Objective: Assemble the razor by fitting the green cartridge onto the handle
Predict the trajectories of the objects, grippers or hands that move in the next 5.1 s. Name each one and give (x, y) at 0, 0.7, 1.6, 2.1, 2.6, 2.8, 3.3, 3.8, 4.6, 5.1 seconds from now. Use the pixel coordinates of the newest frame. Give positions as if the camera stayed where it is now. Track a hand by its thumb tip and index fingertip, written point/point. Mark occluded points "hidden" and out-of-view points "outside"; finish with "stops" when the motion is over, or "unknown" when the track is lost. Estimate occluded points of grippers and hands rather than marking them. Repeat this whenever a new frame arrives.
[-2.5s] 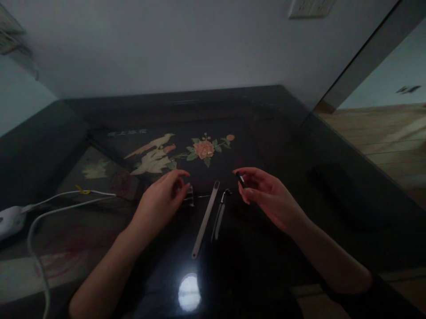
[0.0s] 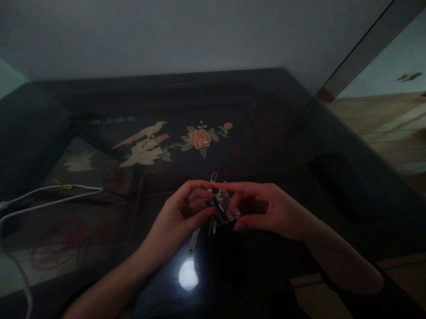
clear plastic cartridge case: (224, 206) (215, 213) (214, 209) (218, 212) (222, 201) (225, 198) (243, 175) (245, 178) (241, 178) (241, 180)
green razor cartridge: hidden hidden hidden hidden hidden hidden hidden (210, 218) (206, 225) (205, 230)
left hand: (217, 208)/(213, 189) (217, 209)/(207, 188) (206, 210)/(207, 217) (206, 207)/(213, 212) (205, 199)/(209, 198) (203, 195)/(206, 189) (217, 201)/(222, 193) (201, 228)/(217, 204) (200, 229)/(215, 210) (202, 237)/(205, 213)
right hand: (229, 229)/(211, 189) (217, 222)/(209, 202) (215, 217)/(208, 211) (211, 225)/(216, 205) (217, 221)/(220, 194) (223, 214)/(219, 185) (250, 171)/(241, 159) (250, 179)/(241, 162) (247, 180)/(238, 163) (244, 182)/(237, 165)

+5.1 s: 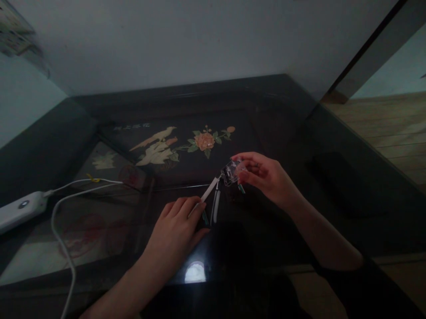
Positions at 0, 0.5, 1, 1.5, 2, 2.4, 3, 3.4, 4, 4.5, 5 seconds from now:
clear plastic cartridge case: (232, 173) (233, 171) (254, 177) (249, 175) stops
razor handle with chrome head: (217, 200) (217, 200) (217, 200) (217, 200) (217, 200) (217, 200) (217, 200) (217, 200) (220, 190) (208, 190) (206, 182)
green razor cartridge: (205, 219) (203, 218) (205, 211) (220, 188) (215, 185) (217, 186) (217, 190) (229, 174) (235, 165) (228, 175) (222, 180)
slim beige eyebrow razor: (202, 199) (204, 198) (204, 197) (187, 216) stops
left hand: (202, 225)/(205, 205) (201, 225)/(204, 211) (202, 218)/(206, 202) (222, 201)/(221, 183) (219, 195)/(213, 177) (218, 193)/(215, 181) (214, 190)/(211, 180) (214, 192)/(211, 195) (220, 197)/(217, 201) (218, 187)/(219, 189) (220, 190)/(218, 193)
right hand: (234, 174)/(231, 161) (236, 174)/(233, 159) (256, 173)/(250, 167) (233, 180)/(227, 172) (217, 199)/(211, 175) (215, 201)/(213, 177) (217, 200)/(211, 183) (225, 183)/(225, 172) (233, 172)/(232, 161) (221, 186)/(227, 169) (220, 187)/(223, 176)

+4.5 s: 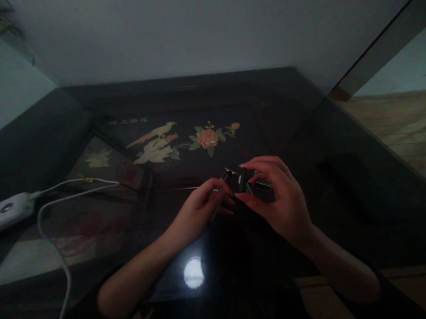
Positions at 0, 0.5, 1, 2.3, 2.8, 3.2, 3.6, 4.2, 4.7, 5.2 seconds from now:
razor handle with chrome head: (219, 197) (217, 187) (218, 182) (220, 186) (233, 187) (251, 181) (231, 197) stops
green razor cartridge: (242, 180) (234, 185) (232, 187) (231, 201) (238, 220) (216, 193) (218, 204) (219, 203) (218, 200) (218, 199)
left hand: (229, 192)/(230, 194) (232, 196)/(229, 200) (227, 190)/(224, 201) (237, 212)/(236, 194) (243, 238)/(252, 208) (224, 210)/(221, 178) (226, 221)/(221, 182) (226, 223)/(221, 182) (226, 220)/(223, 180) (227, 221)/(224, 179)
right hand: (234, 193)/(240, 172) (231, 193)/(235, 180) (239, 188)/(234, 181) (237, 197)/(232, 179) (227, 204)/(220, 197) (246, 190)/(236, 188) (236, 204)/(225, 202) (235, 202)/(225, 202) (237, 201)/(225, 197) (237, 201)/(225, 195)

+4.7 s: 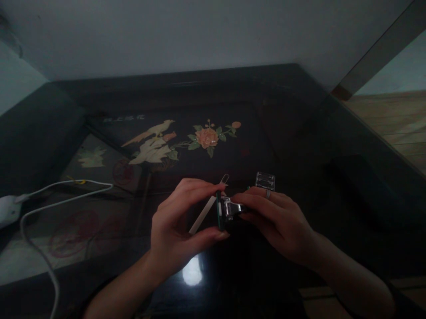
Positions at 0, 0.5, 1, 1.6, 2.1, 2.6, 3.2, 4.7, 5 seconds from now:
razor handle with chrome head: (236, 208) (236, 208) (236, 209) (236, 208) (236, 207) (236, 205) (238, 207) (232, 235) (232, 236)
green razor cartridge: (220, 211) (221, 210) (222, 210) (222, 209) (222, 209) (219, 209) (221, 211) (222, 195) (224, 197)
left hand: (229, 234)/(226, 188) (230, 236)/(227, 187) (231, 235)/(227, 189) (233, 233)/(227, 191) (230, 233)/(227, 190) (226, 229)/(221, 187) (229, 232)/(226, 189) (220, 197)/(223, 193) (221, 199)/(224, 196)
right hand: (242, 211)/(227, 205) (241, 210)/(227, 203) (242, 212)/(226, 203) (239, 213)/(225, 203) (241, 212)/(227, 204) (243, 210)/(228, 201) (246, 211)/(232, 201) (221, 222)/(219, 217) (223, 220)/(225, 224)

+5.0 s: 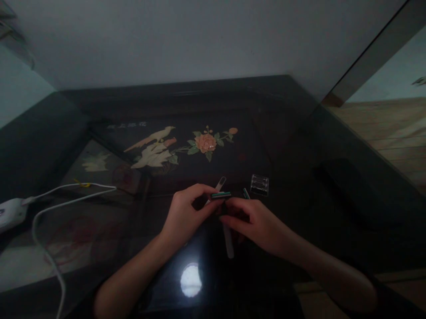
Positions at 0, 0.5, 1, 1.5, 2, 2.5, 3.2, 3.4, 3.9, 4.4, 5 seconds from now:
clear plastic cartridge case: (260, 185) (260, 185) (260, 185) (260, 185) (260, 185) (260, 185) (262, 181) (256, 186) (242, 190) (237, 217) (223, 204)
green razor cartridge: (246, 193) (246, 193) (246, 193) (249, 194) (235, 203) (233, 204) (254, 178) (249, 185) (236, 189) (230, 219) (232, 199)
green razor cartridge: (220, 196) (223, 195) (226, 201) (234, 201) (234, 201) (234, 201) (234, 201) (234, 201) hidden hidden hidden
left hand: (218, 199)/(221, 196) (218, 200)/(222, 197) (222, 204)/(223, 201) (224, 210)/(228, 196) (231, 200)/(234, 198) (237, 203)/(229, 214) (222, 193)/(225, 202) (224, 197)/(227, 205) (225, 196)/(227, 190) (233, 212)/(230, 188) (227, 202)/(232, 195)
right hand: (219, 218)/(222, 222) (234, 212)/(240, 216) (250, 203)/(239, 185) (249, 199)/(243, 188) (234, 209)/(231, 191) (230, 214)/(223, 194) (252, 182)/(255, 173) (250, 189)/(249, 177) (237, 196)/(230, 177) (230, 233)/(219, 204) (233, 207)/(220, 193)

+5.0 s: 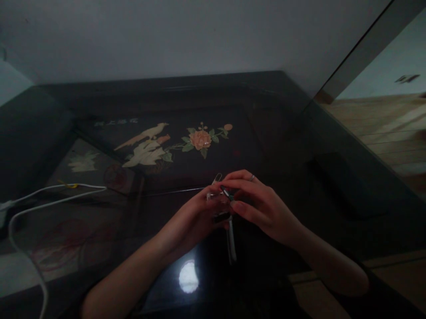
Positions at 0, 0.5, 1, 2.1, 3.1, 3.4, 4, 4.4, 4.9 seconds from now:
clear plastic cartridge case: (218, 200) (206, 200) (200, 199) (222, 198) (225, 195) (221, 192) (252, 165) (297, 174) (294, 181)
razor handle with chrome head: (231, 233) (231, 233) (231, 233) (231, 233) (231, 233) (231, 233) (231, 233) (235, 234) (275, 213)
green razor cartridge: (228, 195) (220, 203) (220, 195) (223, 200) hidden hidden hidden hidden hidden
green razor cartridge: (230, 198) (230, 198) (230, 198) (230, 198) (230, 198) (230, 198) (230, 198) (232, 199) (264, 178)
left hand: (223, 199)/(228, 191) (219, 192)/(223, 198) (224, 196)/(216, 203) (217, 191)/(229, 180) (224, 206)/(230, 184) (218, 196)/(219, 174) (219, 200)/(221, 185) (231, 226)/(234, 224) (271, 203)/(273, 202)
right hand: (229, 203)/(216, 189) (222, 212)/(207, 194) (227, 197)/(226, 201) (225, 198)/(227, 204) (226, 195)/(234, 188) (221, 208)/(221, 178) (250, 176)/(251, 150) (296, 183)/(290, 167) (296, 192)/(286, 176)

